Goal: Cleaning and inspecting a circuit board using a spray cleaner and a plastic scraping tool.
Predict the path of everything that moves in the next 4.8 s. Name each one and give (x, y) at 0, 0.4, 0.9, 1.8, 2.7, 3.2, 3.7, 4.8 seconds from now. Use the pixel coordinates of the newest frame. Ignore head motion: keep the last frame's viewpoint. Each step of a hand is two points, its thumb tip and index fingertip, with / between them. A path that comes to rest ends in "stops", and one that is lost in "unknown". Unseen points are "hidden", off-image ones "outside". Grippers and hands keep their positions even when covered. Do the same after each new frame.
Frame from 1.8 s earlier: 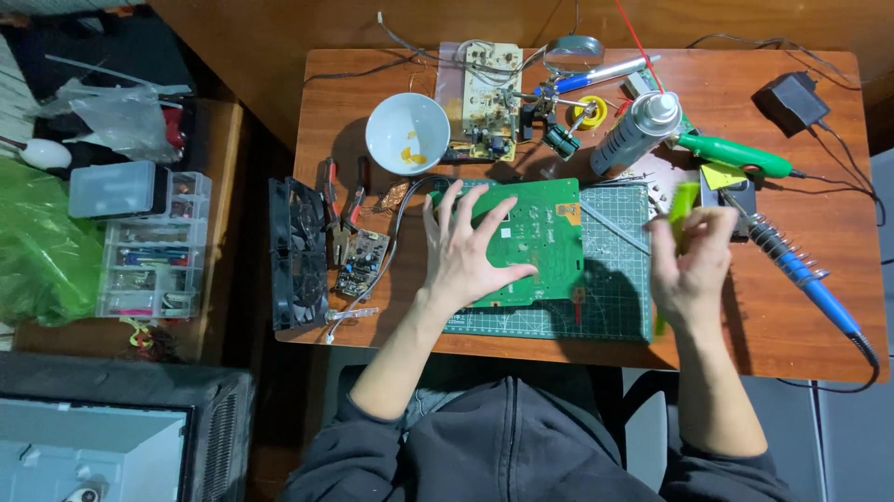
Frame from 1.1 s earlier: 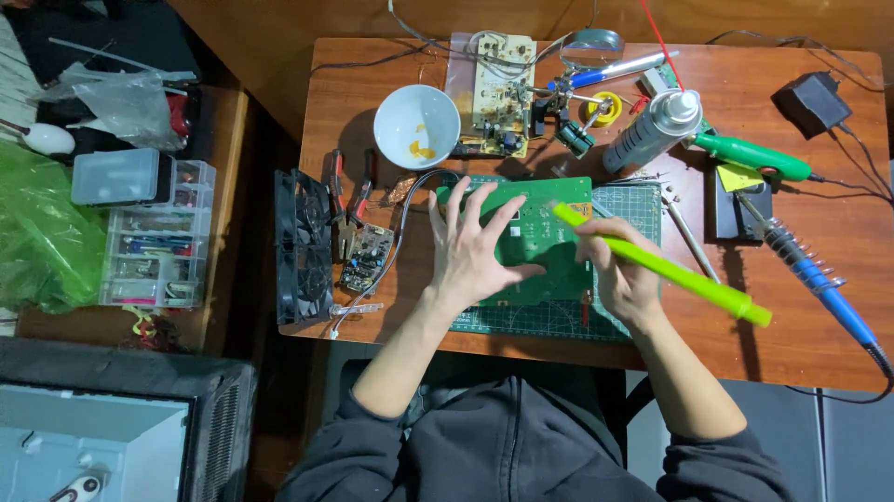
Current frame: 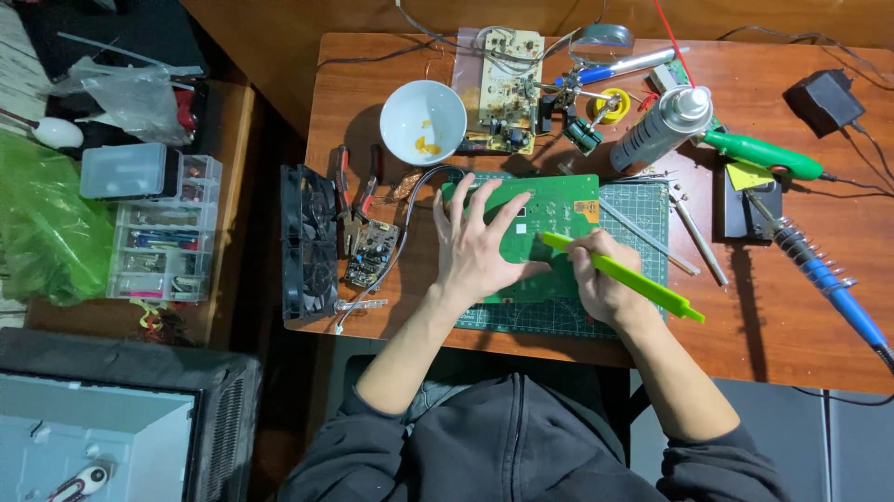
lime green plastic toothbrush: (620, 273) (632, 275) (617, 280) (648, 257) (635, 261) (647, 260) (644, 265) (683, 251)
left hand: (554, 269)/(527, 198) (551, 269)/(528, 197) (554, 268)/(528, 198) (540, 267)/(527, 199) (542, 266)/(527, 197) (543, 266)/(527, 197) (551, 269)/(527, 196) (523, 224)/(523, 192)
right hand: (582, 247)/(568, 251) (587, 249)/(573, 254) (578, 253)/(562, 254) (596, 243)/(583, 231) (584, 248)/(571, 244) (590, 246)/(575, 244) (590, 249)/(576, 246) (635, 240)/(615, 238)

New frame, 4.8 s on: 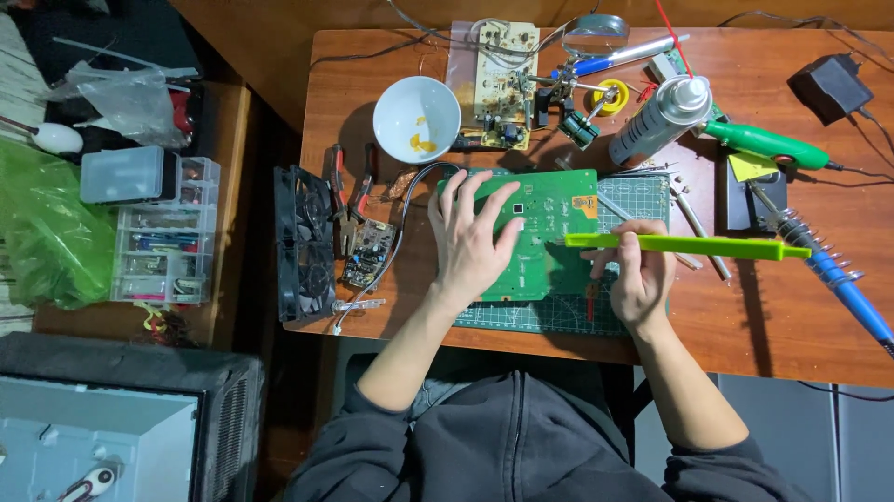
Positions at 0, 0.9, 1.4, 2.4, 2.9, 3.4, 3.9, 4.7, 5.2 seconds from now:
lime green plastic toothbrush: (682, 245) (675, 249) (670, 251) (670, 253) (671, 255) (670, 257) (664, 263) (630, 278) (630, 289)
left hand: (518, 221)/(517, 188) (534, 237)/(522, 191) (527, 238)/(523, 191) (522, 244)/(525, 194) (521, 244)/(526, 189) (514, 245)/(524, 190) (519, 246)/(527, 193) (507, 237)/(526, 193) (507, 238)/(523, 194)
right hand: (632, 235)/(612, 233) (626, 238)/(607, 241) (623, 239)/(607, 240) (623, 239)/(607, 238) (623, 239)/(608, 238) (622, 241)/(608, 239) (616, 246)/(602, 245) (587, 258)/(577, 251) (592, 259)/(581, 257)

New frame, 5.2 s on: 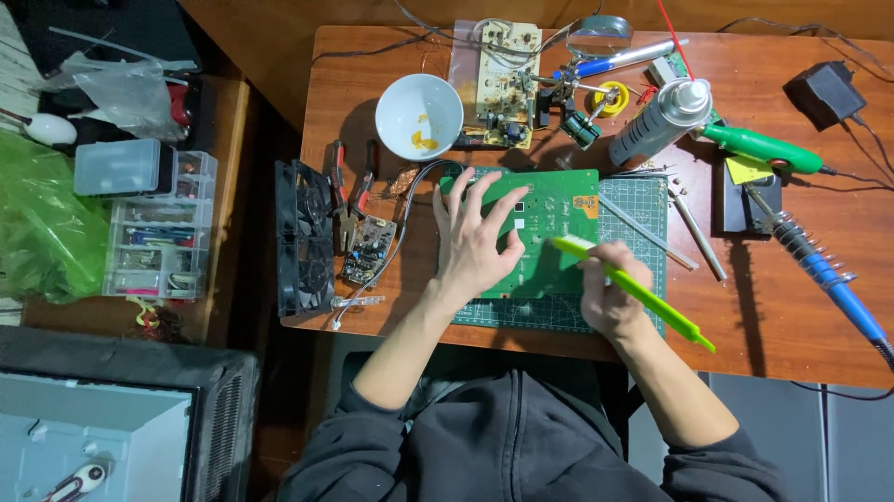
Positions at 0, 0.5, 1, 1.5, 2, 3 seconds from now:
lime green plastic toothbrush: (630, 287) (629, 291) (631, 280) (640, 280) (652, 270) (659, 266)
right hand: (592, 257)/(582, 255) (589, 261)/(581, 259) (591, 254)/(582, 253) (601, 253)/(591, 250) (605, 249)/(592, 248) (610, 244)/(598, 244)

